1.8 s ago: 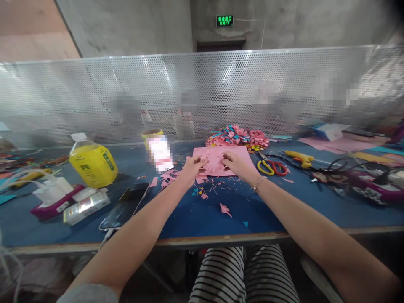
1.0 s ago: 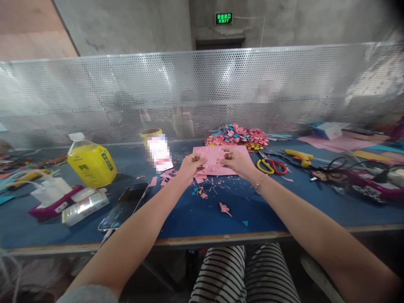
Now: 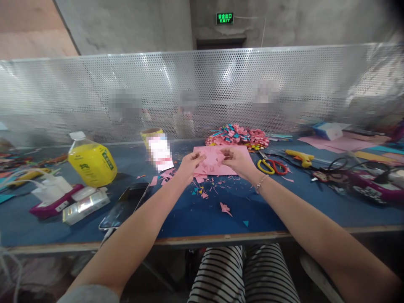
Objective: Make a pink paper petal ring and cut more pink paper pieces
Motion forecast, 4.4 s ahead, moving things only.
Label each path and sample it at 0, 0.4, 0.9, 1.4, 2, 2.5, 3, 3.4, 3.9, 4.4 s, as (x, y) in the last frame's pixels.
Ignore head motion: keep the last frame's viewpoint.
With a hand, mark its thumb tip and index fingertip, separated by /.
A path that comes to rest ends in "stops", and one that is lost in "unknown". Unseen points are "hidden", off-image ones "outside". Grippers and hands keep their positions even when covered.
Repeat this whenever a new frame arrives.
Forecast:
pink paper petal ring: (213, 159) (212, 160) (215, 159) (213, 168) (211, 184) stops
large pink paper sheet: (221, 160) (221, 160) (221, 160) (221, 160) (222, 160) (222, 160) (225, 145) (233, 136) (227, 139) (227, 151)
left hand: (207, 156)/(205, 154) (207, 156)/(205, 157) (209, 158)/(207, 162) (213, 161)/(212, 159) (211, 175)/(212, 172) unknown
right hand: (222, 163)/(220, 153) (222, 160)/(221, 152) (222, 158)/(222, 151) (219, 165)/(218, 159) (244, 163)/(245, 156) (247, 163)/(248, 151) (262, 142)/(261, 139) (263, 138)/(266, 136) stops

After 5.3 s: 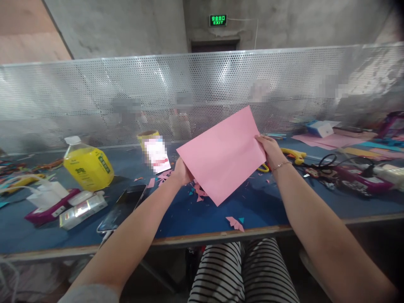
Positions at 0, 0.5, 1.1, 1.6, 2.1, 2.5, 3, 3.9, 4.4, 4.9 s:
large pink paper sheet: (223, 155) (209, 193) (196, 135) (196, 138) (210, 159) (214, 170) (209, 164) stops
scissors with yellow and red handles: (263, 167) (263, 167) (263, 167) (263, 167) (263, 167) (263, 167) (257, 159) (250, 149) (245, 151) (244, 151)
small jagged pink paper scrap: (235, 223) (235, 223) (235, 223) (228, 209) hidden hidden hidden hidden hidden hidden
left hand: (192, 152)/(201, 156) (194, 154)/(197, 164) (176, 144)/(182, 140) (175, 144)/(180, 140) (193, 156)/(197, 157) (200, 164)/(200, 160) (196, 160)/(195, 156) (194, 157)/(194, 156) (191, 155)/(191, 155) (193, 155)/(191, 153)
right hand: (254, 137)/(255, 139) (232, 152)/(234, 153) (234, 187)/(224, 183) (232, 215)/(230, 213) (238, 138)/(230, 148) (228, 156)/(225, 153) unknown

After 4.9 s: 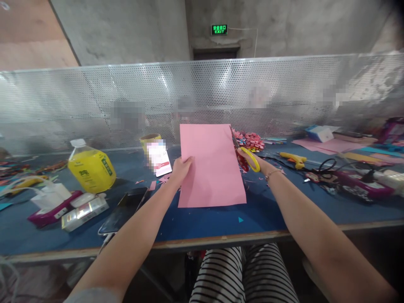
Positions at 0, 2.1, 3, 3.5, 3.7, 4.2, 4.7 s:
large pink paper sheet: (210, 166) (211, 167) (210, 167) (208, 169) (207, 170) (208, 172) (205, 174)

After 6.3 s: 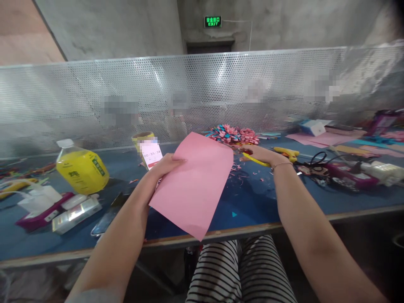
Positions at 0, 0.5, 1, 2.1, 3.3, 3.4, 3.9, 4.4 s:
large pink paper sheet: (196, 181) (194, 180) (191, 178) hidden (188, 188) (189, 183) (190, 184) (195, 192)
scissors with yellow and red handles: (247, 154) (246, 155) (245, 154) (244, 157) (244, 163) (246, 162) (256, 143) (232, 156)
right hand: (239, 160)/(234, 150) (238, 160)/(234, 151) (238, 161)/(233, 150) (239, 165)/(232, 155) (243, 173)/(235, 164) (245, 172)/(235, 163) (243, 141)/(248, 139) (225, 162)/(225, 155)

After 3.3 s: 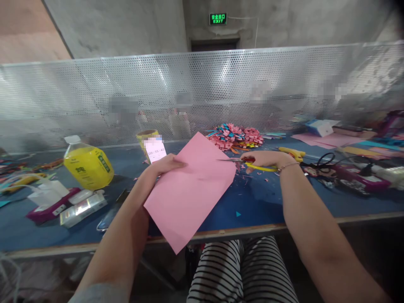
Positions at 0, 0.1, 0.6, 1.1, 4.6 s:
large pink paper sheet: (191, 186) (193, 181) (193, 182) (199, 191) (211, 154)
scissors with yellow and red handles: (248, 162) (251, 162) (261, 143) (236, 155) (259, 141)
right hand: (248, 173)/(239, 163) (249, 172)/(239, 162) (247, 140)/(253, 138) (230, 160)/(229, 154) (246, 143)/(250, 140)

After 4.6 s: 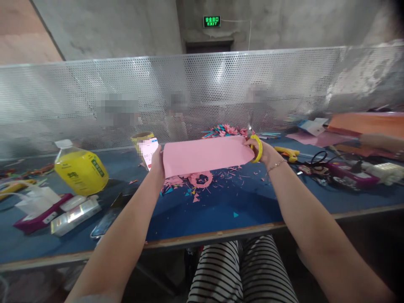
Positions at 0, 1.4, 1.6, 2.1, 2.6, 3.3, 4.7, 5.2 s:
large pink paper sheet: (207, 156) (217, 155) (218, 154) (217, 153) (216, 153) (217, 154) (204, 167) (193, 141)
scissors with yellow and red handles: (254, 141) (239, 147) (239, 147) (238, 148) (238, 147) (241, 147) (238, 158) (242, 145)
left hand: (171, 145)/(174, 147) (207, 167)/(203, 169) (204, 168)/(201, 169) (201, 161)/(197, 165) (203, 161)/(198, 167) (199, 157)/(202, 158) (198, 173)/(197, 165) (198, 160)/(200, 161)
right hand: (242, 143)/(246, 141) (228, 147)/(237, 145) (229, 148)/(237, 145) (229, 148)/(236, 144) (230, 148)/(237, 144) (230, 147)/(239, 143) (230, 160)/(236, 158) (234, 139)/(240, 142)

